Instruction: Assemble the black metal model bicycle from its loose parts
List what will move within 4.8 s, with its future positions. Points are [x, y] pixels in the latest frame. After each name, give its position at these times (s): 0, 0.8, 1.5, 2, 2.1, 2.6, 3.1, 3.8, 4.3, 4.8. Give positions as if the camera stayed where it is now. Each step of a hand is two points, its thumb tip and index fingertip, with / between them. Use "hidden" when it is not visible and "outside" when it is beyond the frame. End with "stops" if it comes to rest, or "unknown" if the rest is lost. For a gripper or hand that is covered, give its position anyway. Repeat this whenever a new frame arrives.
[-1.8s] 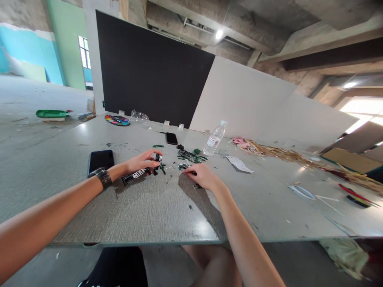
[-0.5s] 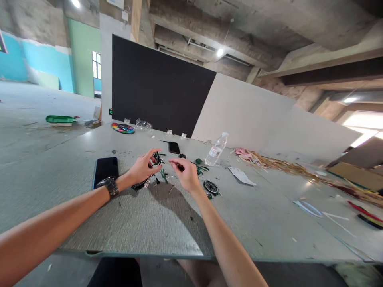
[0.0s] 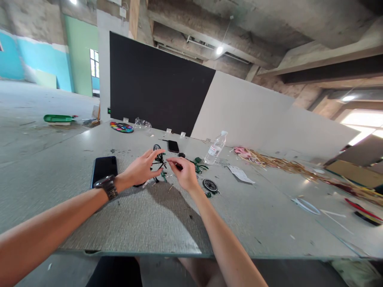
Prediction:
black model bicycle: [153, 166] [152, 162] [154, 170] [154, 179] [153, 181] [148, 197] [142, 213] [153, 181] [154, 171] [149, 160]
tiny silver screw: [166, 160] [165, 161] [172, 155] [174, 154] [174, 154] [173, 154] [172, 155] [173, 154] [171, 155] [166, 161]
left hand: [161, 168]/[165, 151] [160, 165]/[164, 150] [159, 168]/[166, 151] [149, 182]/[167, 166] [145, 184]/[165, 168] [120, 195]/[150, 182] [110, 202]/[137, 198] [149, 190]/[167, 177] [159, 177]/[168, 165] [153, 165]/[167, 159]
right hand: [171, 162]/[166, 161] [171, 163]/[165, 162] [176, 159]/[171, 157] [179, 157]/[174, 155] [178, 157]/[173, 155] [177, 158]/[172, 156] [177, 158]/[172, 157] [178, 157]/[173, 156] [176, 158]/[171, 157] [170, 165]/[165, 164]

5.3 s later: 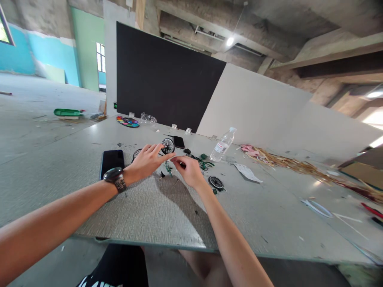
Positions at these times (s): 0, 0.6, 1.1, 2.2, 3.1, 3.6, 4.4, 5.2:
black model bicycle: [157, 154] [162, 160] [156, 165] [154, 168] stops
left hand: [160, 159]/[175, 153] [167, 160]/[173, 148] [164, 162]/[174, 154] [162, 165]/[170, 164] [163, 169]/[173, 166] [165, 168]/[173, 166] [166, 169]/[174, 163] [166, 170]/[177, 160]
right hand: [176, 162]/[170, 161] [180, 156]/[174, 155] [179, 157]/[173, 156] [171, 161]/[165, 160] [169, 163]/[166, 164] [171, 160]/[167, 162] [172, 160]/[168, 161] [177, 158]/[173, 158]

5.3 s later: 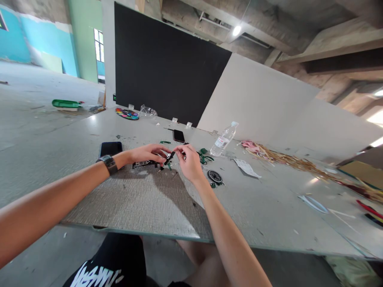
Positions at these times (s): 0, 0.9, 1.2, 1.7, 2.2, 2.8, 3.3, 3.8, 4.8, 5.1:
black model bicycle: [154, 162] [154, 161] [154, 161] [155, 164] [155, 165] [155, 164] [154, 161] [154, 160] [159, 149] [160, 150]
left hand: [165, 162]/[176, 152] [165, 164]/[175, 154] [165, 165]/[174, 155] [166, 167]/[173, 157] [167, 168]/[172, 157] [167, 166]/[172, 156] [166, 162]/[171, 153] [166, 161]/[170, 153] [164, 156]/[168, 139] [165, 157]/[170, 138]
right hand: [178, 150]/[174, 151] [174, 156]/[171, 159] [173, 158]/[171, 160] [174, 159]/[171, 162] [174, 160]/[171, 162] [174, 161]/[170, 162] [175, 166]/[172, 164] [179, 152]/[174, 155] [178, 148]/[174, 150] [170, 155]/[170, 157]

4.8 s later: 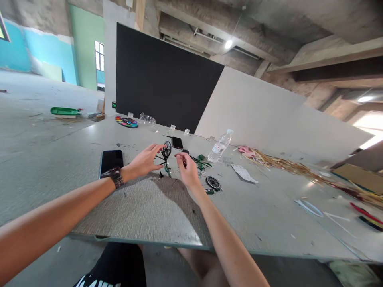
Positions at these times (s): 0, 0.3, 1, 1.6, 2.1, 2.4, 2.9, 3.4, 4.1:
black model bicycle: [158, 157] [160, 158] [162, 157] [156, 148] [152, 151] [152, 147] [154, 159] stops
left hand: [163, 164]/[166, 147] [164, 164]/[169, 146] [166, 165]/[166, 145] [163, 152]/[157, 141] [159, 146]/[158, 142] [158, 151]/[155, 137] [161, 163]/[158, 152] [161, 163]/[158, 153] [158, 152]/[155, 146]
right hand: [177, 156]/[173, 157] [169, 163]/[169, 164] [173, 158]/[171, 163] [183, 164]/[181, 162] [191, 160]/[186, 159] [195, 164]/[195, 165] [189, 169]/[187, 169] [187, 170]/[185, 169] [186, 164]/[184, 162]

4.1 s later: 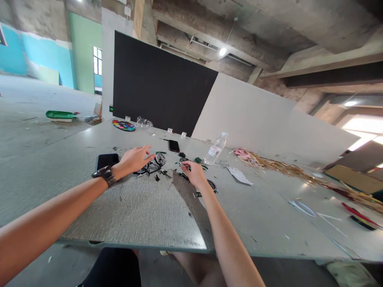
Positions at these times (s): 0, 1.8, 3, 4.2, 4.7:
black model bicycle: [150, 165] [143, 147] [148, 163] [150, 164] [144, 164]
left hand: [154, 155]/[151, 149] [145, 143]/[146, 147] [150, 161]/[146, 164] [151, 161]/[146, 164] [155, 155]/[151, 149]
right hand: [182, 166]/[180, 164] [175, 173]/[165, 168] [181, 168]/[180, 169] [189, 172]/[189, 174] [190, 165]/[188, 165]

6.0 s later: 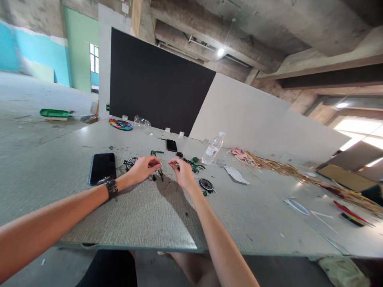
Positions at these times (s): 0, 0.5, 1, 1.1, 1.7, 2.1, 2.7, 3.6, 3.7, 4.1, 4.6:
left hand: [161, 166]/[160, 167] [161, 166]/[161, 168] [162, 167]/[161, 169] [162, 167]/[162, 169] [162, 168]/[162, 170] [163, 170]/[162, 172] [161, 175]/[161, 177] [160, 166]/[160, 168] stops
right hand: [171, 163]/[167, 164] [165, 167]/[163, 165] [166, 166]/[162, 166] [166, 167]/[162, 166] [165, 167]/[162, 167] [164, 167]/[162, 167] [164, 170]/[160, 170] [164, 168]/[161, 168] [164, 168]/[161, 168] [164, 165]/[162, 166] [165, 165]/[162, 166]

